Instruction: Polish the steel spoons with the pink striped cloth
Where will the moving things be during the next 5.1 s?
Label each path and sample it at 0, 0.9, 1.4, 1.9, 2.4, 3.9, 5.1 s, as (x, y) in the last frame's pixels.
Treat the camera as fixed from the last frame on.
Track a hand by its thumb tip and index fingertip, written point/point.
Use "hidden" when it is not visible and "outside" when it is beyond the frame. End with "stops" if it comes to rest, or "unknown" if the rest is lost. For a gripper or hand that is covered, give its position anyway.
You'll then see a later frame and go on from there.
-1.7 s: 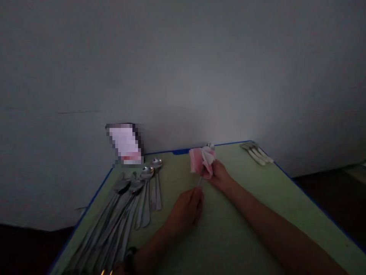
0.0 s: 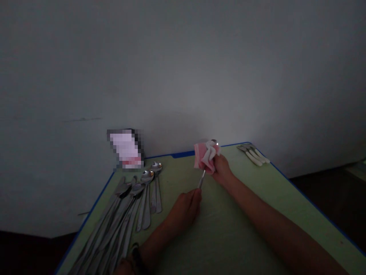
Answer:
long steel spoon: (204, 174) (186, 164) (185, 166) (182, 169) (186, 167) (186, 163) (189, 157)
pink and white striped cloth: (206, 157) (199, 179) (196, 181) (202, 175) (206, 176) (209, 171) (199, 171)
left hand: (202, 193)/(199, 208) (157, 156)/(165, 167) (180, 169)/(177, 187) (170, 169)/(169, 185) (176, 165)/(171, 174) (174, 161)/(163, 174) (185, 156)/(178, 159)
right hand: (209, 149)/(208, 153) (194, 172)/(194, 176) (193, 174)/(195, 177) (197, 170)/(199, 174) (197, 171)/(200, 173) (197, 166)/(195, 167) (194, 163)/(191, 159)

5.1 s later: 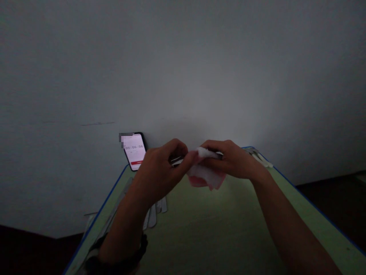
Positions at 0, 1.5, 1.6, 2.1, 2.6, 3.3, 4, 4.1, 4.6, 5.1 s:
pink and white striped cloth: (206, 170) (214, 180) (213, 181) (215, 180) (216, 178) (221, 183) (227, 175) (226, 175) (221, 180) (225, 177)
left hand: (194, 155)/(187, 159) (199, 158)/(191, 151) (198, 158)/(191, 152) (198, 160)/(192, 158) (198, 159)/(193, 159) (200, 155)/(189, 171) (190, 154)/(185, 152) (196, 156)/(191, 157) (199, 158)/(195, 164) (192, 156)/(185, 169)
right hand: (202, 162)/(198, 159) (197, 163)/(202, 167) (197, 162)/(202, 167) (198, 164)/(202, 168) (199, 163)/(204, 167) (204, 169)/(208, 174) (212, 159)/(218, 166) (209, 160)/(217, 167) (204, 164)/(212, 169) (208, 164)/(215, 169)

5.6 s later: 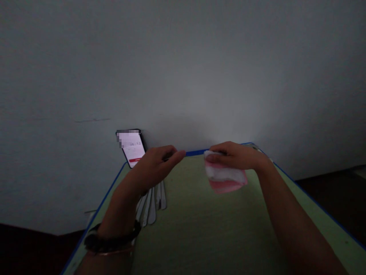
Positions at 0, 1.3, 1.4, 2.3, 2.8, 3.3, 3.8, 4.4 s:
long steel spoon: (197, 156) (204, 152) (205, 154) (201, 148) (203, 153) (202, 154) stops
pink and white striped cloth: (224, 172) (220, 171) (218, 174) (209, 168) (214, 173) stops
left hand: (186, 154)/(177, 165) (187, 159)/(185, 145) (188, 160)/(187, 146) (192, 156)/(188, 143) (196, 163)/(193, 145) (196, 163)/(194, 150) stops
right hand: (208, 160)/(216, 165) (203, 157)/(211, 163) (202, 159)/(209, 164) (199, 153)/(206, 160) (199, 155)/(206, 162) (199, 160)/(207, 164) stops

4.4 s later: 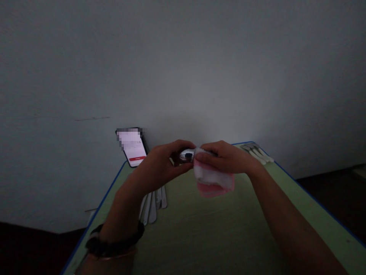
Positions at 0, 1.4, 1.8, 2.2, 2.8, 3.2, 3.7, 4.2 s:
pink and white striped cloth: (213, 175) (217, 174) (217, 174) (217, 174) (216, 174) (217, 174) (217, 172) (216, 167)
right hand: (198, 159)/(204, 164) (201, 160)/(207, 165) (201, 161)/(207, 165) (201, 160)/(207, 165) (201, 161)/(207, 164) (200, 161)/(206, 164) (201, 160)/(207, 164) (204, 154)/(213, 160)

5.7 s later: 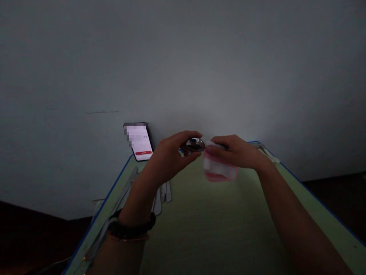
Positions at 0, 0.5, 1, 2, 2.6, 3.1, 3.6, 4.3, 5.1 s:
long steel spoon: (208, 147) (208, 147) (203, 145) (205, 150) (204, 148) (204, 148) (204, 147) (204, 148) (179, 136)
left hand: (199, 153)/(201, 137) (201, 154)/(203, 135) (190, 149)/(186, 135) (203, 153)/(199, 152) (197, 148)/(193, 150) (203, 151)/(197, 150) (197, 148)/(193, 151) (196, 138)/(194, 144) (174, 124)/(174, 128)
right hand: (209, 150)/(215, 156) (208, 150)/(215, 157) (213, 148)/(220, 155) (206, 153)/(205, 155) (209, 153)/(214, 157) (204, 153)/(203, 154) (210, 152)/(212, 155) (205, 155)/(209, 158) (211, 150)/(216, 156)

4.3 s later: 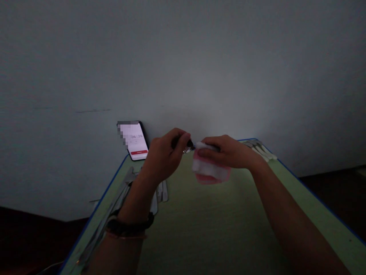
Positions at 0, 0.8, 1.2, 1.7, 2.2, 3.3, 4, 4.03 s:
long steel spoon: (199, 147) (173, 135) (171, 130) (163, 128) (165, 128) (190, 144) stops
pink and white striped cloth: (210, 165) (218, 163) (215, 164) (215, 162) (213, 164) (206, 130) (208, 134) (208, 134)
left hand: (190, 137)/(189, 143) (167, 122)/(167, 127) (189, 133)/(186, 136) (168, 123)/(174, 131) (170, 123)/(177, 133) (196, 141)/(192, 157) (194, 145)/(192, 159) (194, 145)/(191, 159)
right hand: (200, 154)/(205, 157) (206, 148)/(212, 154) (204, 149)/(210, 155) (206, 147)/(211, 152) (203, 151)/(208, 156) (218, 114)/(197, 122) (216, 119)/(198, 121) (215, 119)/(198, 121)

